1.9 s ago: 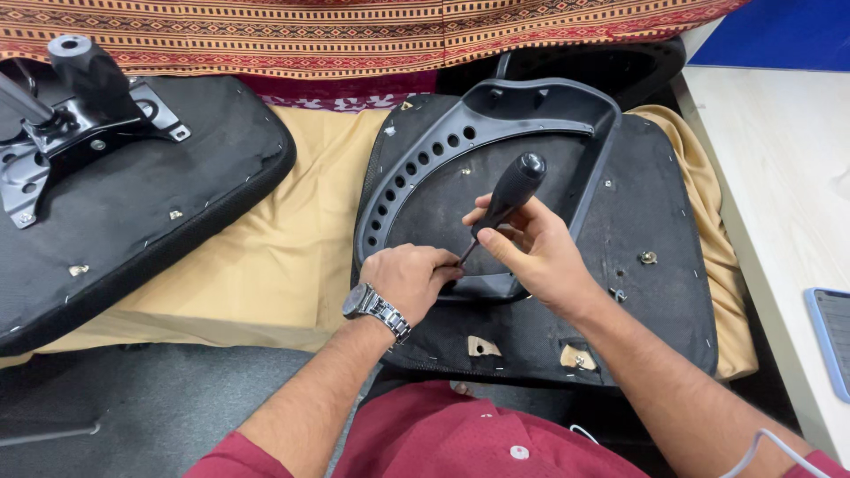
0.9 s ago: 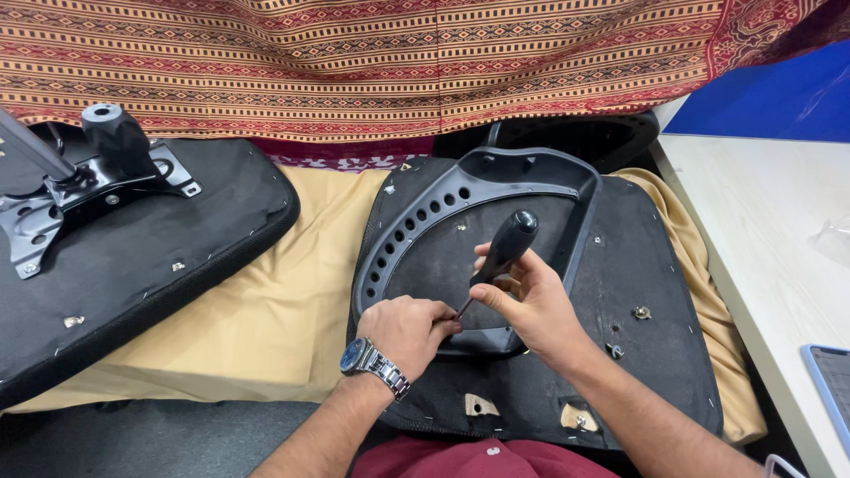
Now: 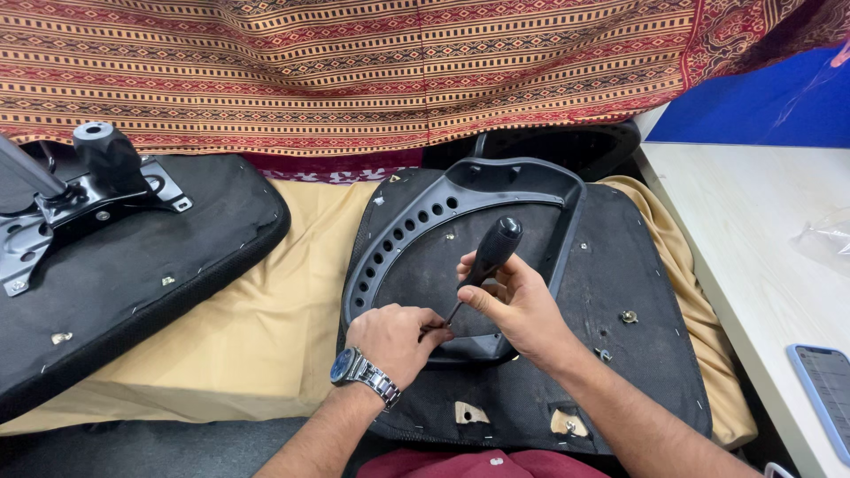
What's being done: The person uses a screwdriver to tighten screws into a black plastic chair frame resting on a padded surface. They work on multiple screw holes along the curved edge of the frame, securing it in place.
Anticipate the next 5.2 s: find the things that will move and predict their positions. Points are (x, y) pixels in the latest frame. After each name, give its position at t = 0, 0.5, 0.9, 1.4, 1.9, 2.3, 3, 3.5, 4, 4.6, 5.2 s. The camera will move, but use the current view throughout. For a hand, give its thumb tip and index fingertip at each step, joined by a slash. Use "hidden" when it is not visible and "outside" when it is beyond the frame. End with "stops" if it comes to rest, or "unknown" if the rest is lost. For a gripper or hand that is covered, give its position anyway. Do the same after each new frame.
right hand: (461, 294)/(462, 263) (459, 293)/(460, 261) (462, 290)/(464, 256) (461, 289)/(462, 257) (459, 293)/(461, 258) (462, 287)/(464, 246) (468, 290)/(469, 250) (469, 283)/(468, 245) stops

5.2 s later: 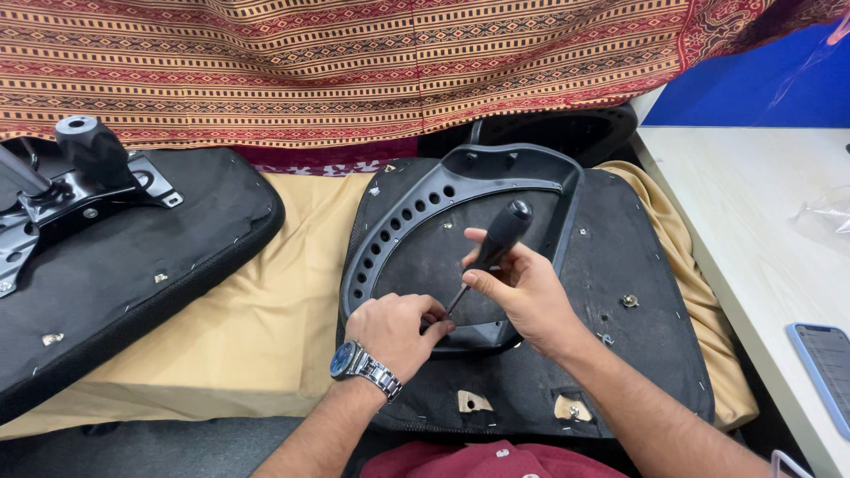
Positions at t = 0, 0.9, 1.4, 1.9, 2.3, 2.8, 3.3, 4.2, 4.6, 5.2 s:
right hand: (465, 279)/(464, 233) (466, 282)/(467, 236) (471, 280)/(477, 227) (473, 277)/(477, 224) (469, 277)/(466, 242) (472, 278)/(473, 232) (470, 273)/(478, 229) (471, 275)/(475, 225) (469, 275)/(477, 219) (463, 279)/(472, 227)

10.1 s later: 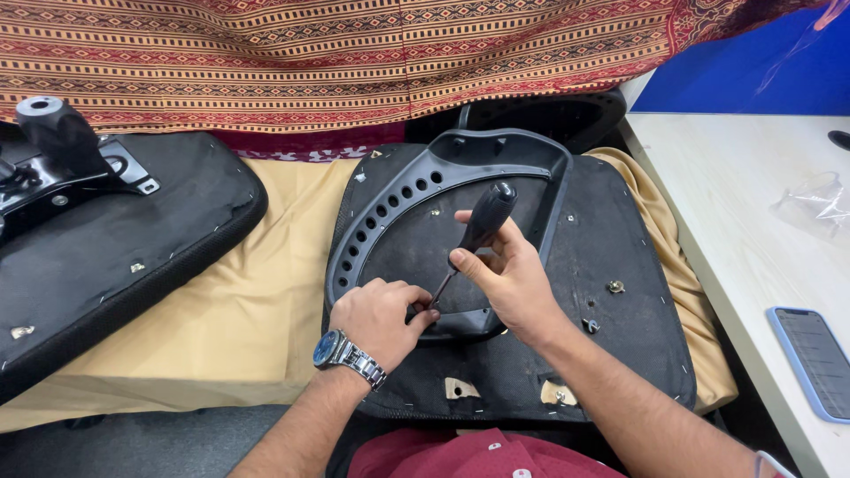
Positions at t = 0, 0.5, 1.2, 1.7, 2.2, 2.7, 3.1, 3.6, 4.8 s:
right hand: (452, 256)/(459, 218) (457, 253)/(459, 216) (449, 261)/(454, 228) (443, 266)/(444, 231) (447, 267)/(445, 222) (455, 261)/(460, 213) (455, 263)/(456, 218) (460, 259)/(461, 211) (453, 257)/(452, 224)

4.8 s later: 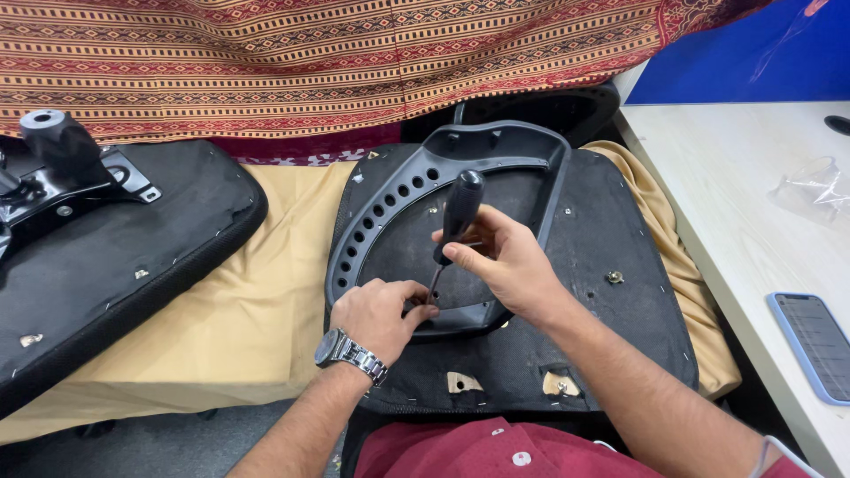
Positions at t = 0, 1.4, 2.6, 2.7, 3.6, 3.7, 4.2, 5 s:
black-handled screwdriver: (456, 219) (485, 223) (512, 221) (510, 223) (500, 241) (504, 237) (502, 239) (476, 234)
left hand: (435, 308)/(423, 301) (425, 315)/(427, 301) (418, 310)/(420, 311) (418, 311)/(420, 311) (408, 305)/(418, 312) stops
right hand: (446, 252)/(445, 219) (458, 258)/(461, 205) (484, 233)/(494, 195) (482, 236)/(490, 198) (470, 258)/(474, 220) (474, 255)/(477, 216) (473, 260)/(475, 225) (462, 269)/(457, 230)

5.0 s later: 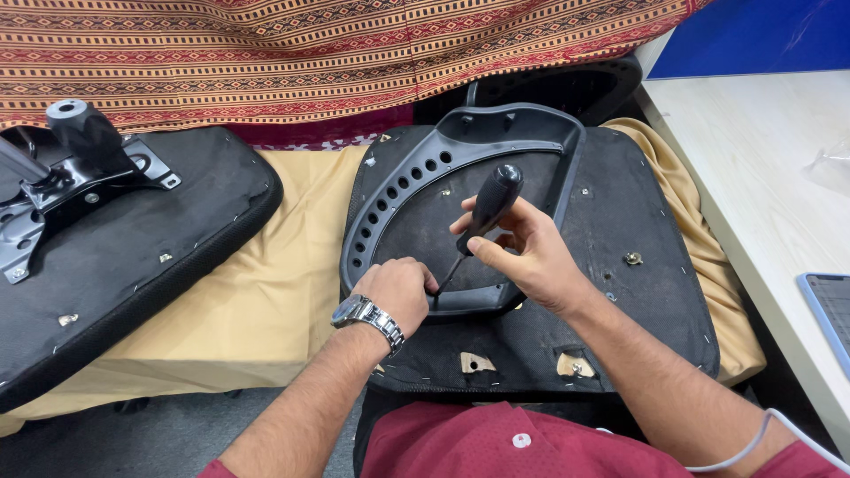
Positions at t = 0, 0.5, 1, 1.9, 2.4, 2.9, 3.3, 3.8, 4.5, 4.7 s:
right hand: (472, 248)/(467, 209) (477, 254)/(468, 219) (470, 243)/(472, 197) (470, 248)/(467, 213) (473, 247)/(475, 215) (473, 246)/(473, 211) (477, 246)/(473, 210) (465, 249)/(465, 205) (487, 237)/(483, 188) (489, 236)/(484, 189)

